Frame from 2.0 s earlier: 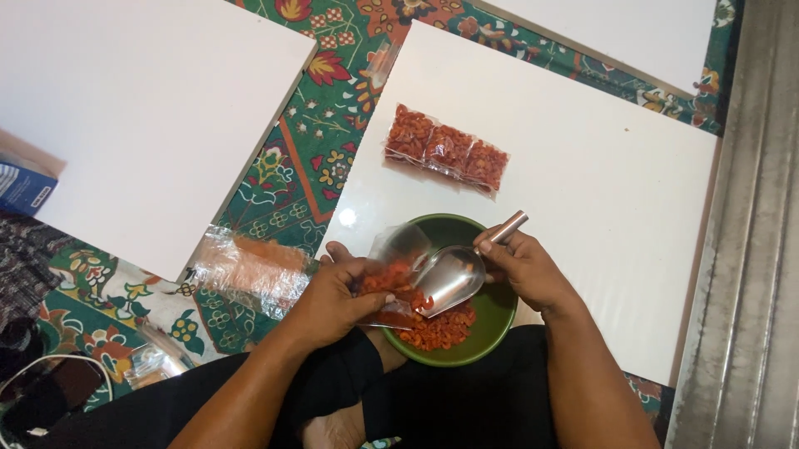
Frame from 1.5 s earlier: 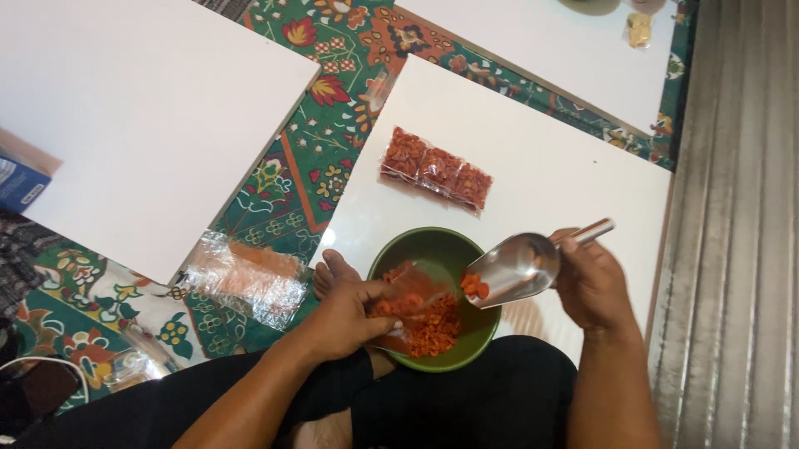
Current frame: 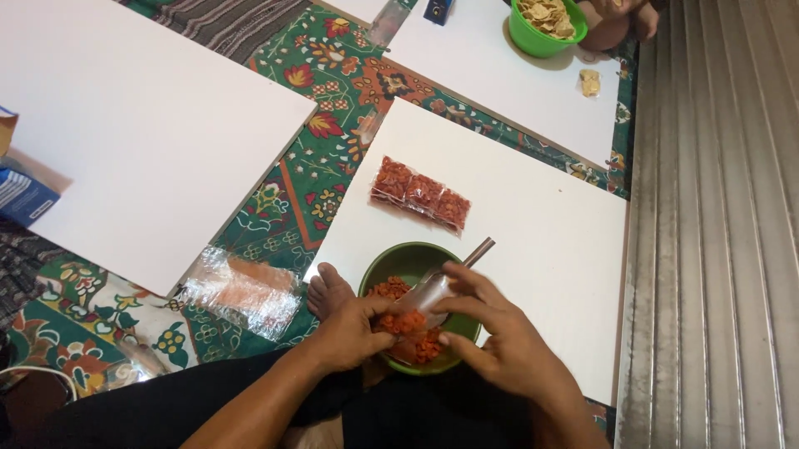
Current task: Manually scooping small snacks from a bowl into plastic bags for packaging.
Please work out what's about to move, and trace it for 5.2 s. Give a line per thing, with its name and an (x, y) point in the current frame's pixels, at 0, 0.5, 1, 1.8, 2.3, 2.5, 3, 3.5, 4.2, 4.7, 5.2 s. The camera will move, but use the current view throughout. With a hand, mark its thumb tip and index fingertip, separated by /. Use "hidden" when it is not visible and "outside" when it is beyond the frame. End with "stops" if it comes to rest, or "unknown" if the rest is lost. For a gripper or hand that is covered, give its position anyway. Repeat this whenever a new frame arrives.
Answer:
metal scoop: (434, 287) (434, 287) (434, 287) (434, 287) (452, 293) (460, 290) (442, 291) (460, 296) (526, 259) (524, 255) (458, 291)
clear plastic snack bag: (406, 328) (418, 334) (423, 332) (419, 331) (412, 334) (405, 322) (402, 312) (404, 312) (418, 322) (410, 317) (403, 305)
left hand: (387, 342)/(401, 312) (405, 367)/(422, 331) (401, 363)/(421, 330) (407, 355)/(412, 337) (406, 354)/(412, 335) (398, 345)/(404, 327) (394, 337)/(400, 322) (395, 335)/(403, 317) (395, 350)/(402, 339) (397, 347)/(406, 329) (390, 315)/(398, 325)
right hand: (443, 339)/(432, 318) (456, 346)/(447, 339) (471, 339)/(465, 332) (513, 275)/(518, 254) (467, 266)/(471, 268) (476, 282)/(474, 280) (463, 282)/(460, 275) (496, 275)/(492, 277) (594, 238)/(582, 228) (599, 245)/(596, 231) (466, 287)/(468, 275)

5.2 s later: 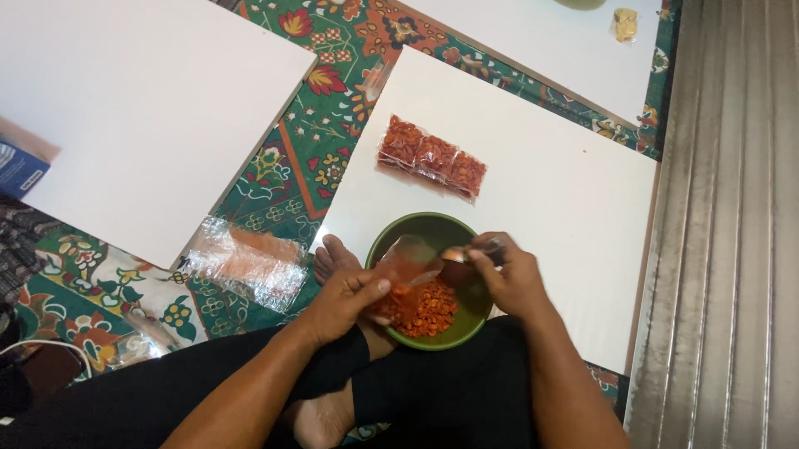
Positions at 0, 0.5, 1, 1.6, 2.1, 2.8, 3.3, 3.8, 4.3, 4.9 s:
metal scoop: (462, 262) (466, 282) (506, 264) (507, 239) (460, 251) (477, 282) (477, 283) (527, 252) (527, 241) (464, 257)
clear plastic snack bag: (402, 273) (405, 274) (413, 273) (413, 289) (404, 269) (406, 274) (408, 273) (413, 277) (418, 280) (403, 267)
left hand: (388, 284)/(396, 294) (384, 274)/(396, 293) (398, 305)/(401, 297) (400, 323)/(408, 300) (400, 311)/(403, 291) (396, 310)/(402, 289) (396, 311)/(401, 291) (395, 312)/(402, 288) (395, 316)/(400, 302) (394, 307)/(402, 284)
right hand: (470, 254)/(473, 242) (499, 252)/(499, 250) (561, 237)/(555, 241) (576, 207)/(581, 189) (479, 245)/(484, 233) (509, 271)/(510, 262) (522, 256)/(522, 257) (596, 225)/(589, 229) (599, 217)/(604, 197) (491, 244)/(496, 235)

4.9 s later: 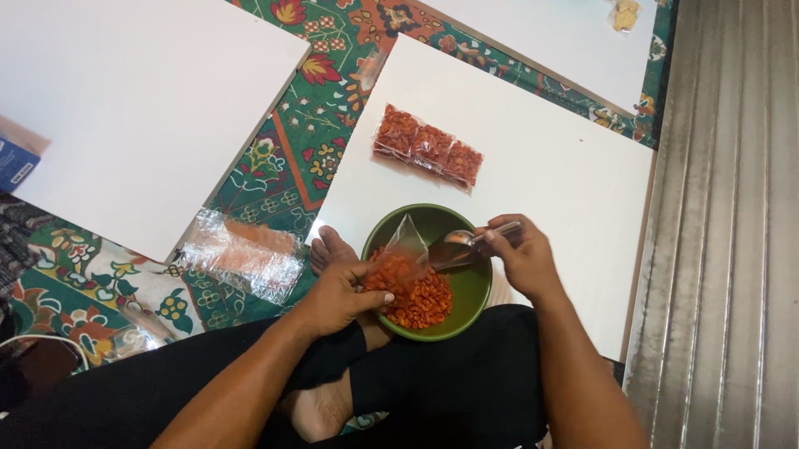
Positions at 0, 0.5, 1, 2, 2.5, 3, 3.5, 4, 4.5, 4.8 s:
metal scoop: (459, 247) (468, 270) (477, 266) (501, 226) (456, 258) (464, 276) (463, 280) (456, 268) stops
clear plastic snack bag: (397, 258) (399, 252) (400, 252) (405, 260) (389, 253) (389, 250) (395, 259) (402, 268) (428, 336) (437, 390)
left hand: (389, 298)/(396, 274) (387, 292)/(393, 277) (387, 291)/(391, 279) (389, 296)/(396, 275) (374, 274)/(386, 267) (376, 277)/(386, 272) (385, 287)/(392, 277) (396, 310)/(401, 290) (417, 357)/(426, 349) (419, 432)/(437, 375)
right hand: (487, 233)/(491, 224) (503, 242)/(504, 238) (525, 236)/(524, 238) (564, 196)/(569, 192) (492, 235)/(495, 229) (504, 241)/(506, 241) (497, 245)/(502, 247) (513, 261)/(548, 241) (449, 339)/(456, 322) (474, 434)/(482, 430)

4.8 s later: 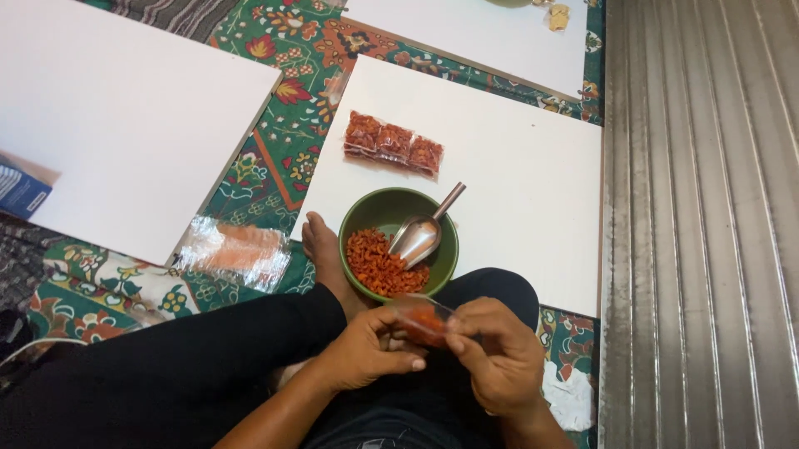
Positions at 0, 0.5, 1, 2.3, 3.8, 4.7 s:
clear plastic snack bag: (422, 322) (469, 351) (483, 360) (507, 391) (530, 406) (517, 393)
left hand: (415, 369)/(425, 321) (436, 386)/(450, 357) (446, 391)/(460, 364) (492, 412)/(496, 395) (518, 402)/(522, 392) (502, 402)/(515, 364)
right hand: (451, 339)/(455, 333) (504, 373)/(504, 321) (484, 382)/(486, 375) (532, 393)/(538, 383) (549, 414)/(554, 408) (535, 411)/(538, 409)

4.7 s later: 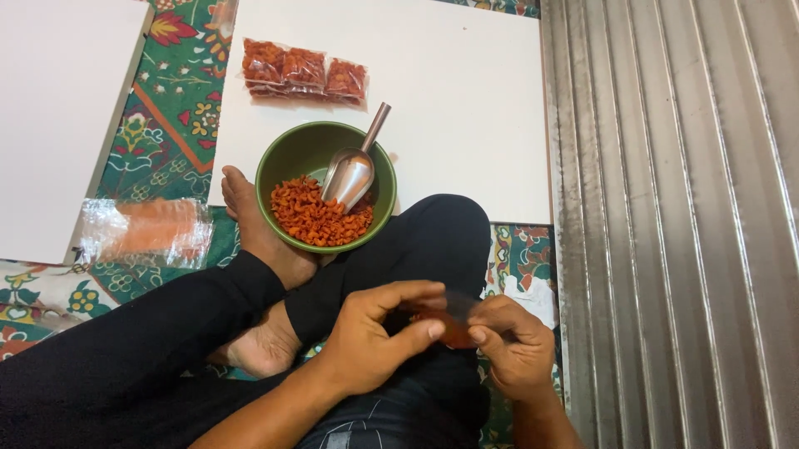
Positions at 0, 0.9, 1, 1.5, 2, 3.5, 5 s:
clear plastic snack bag: (449, 319) (449, 303) (450, 302) (446, 298) (442, 309) (420, 316) (414, 309)
left hand: (430, 331)/(441, 291) (415, 322)/(424, 288) (416, 319)/(423, 288) (415, 315)/(420, 285) (417, 322)/(423, 298) (405, 340)/(413, 314) (406, 338)/(413, 316)
right hand: (472, 332)/(474, 329) (470, 329)/(466, 323) (472, 327)/(470, 320) (475, 322)/(489, 286) (447, 358)/(453, 309) (460, 327)/(449, 300) (431, 331)/(431, 297)

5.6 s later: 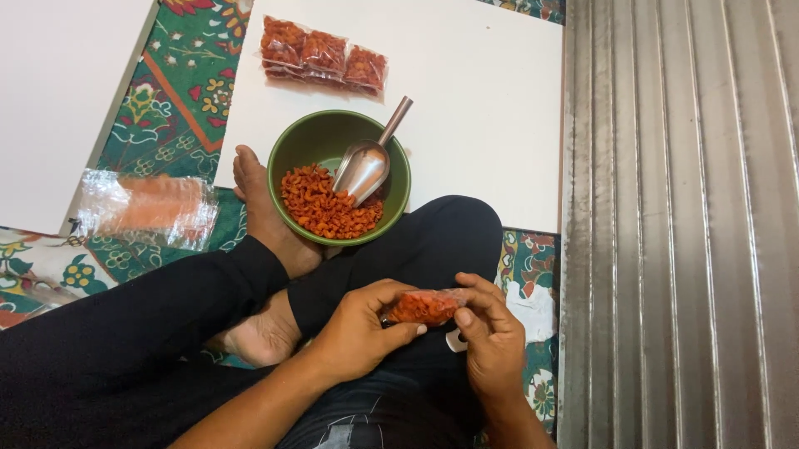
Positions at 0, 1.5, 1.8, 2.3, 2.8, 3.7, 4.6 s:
clear plastic snack bag: (424, 307) (450, 299) (452, 305) (458, 312) (444, 321) (446, 320) (442, 347)
left hand: (416, 332)/(426, 304) (427, 316)/(435, 298) (427, 317)/(427, 271) (426, 328)/(441, 298) (429, 324)/(444, 308) (424, 360)/(435, 320) (427, 383)/(424, 351)
right hand: (458, 313)/(452, 297) (467, 329)/(466, 311) (475, 323)/(472, 314) (476, 334)/(503, 299) (468, 349)/(457, 331) (447, 368)/(454, 327) (438, 387)/(452, 358)

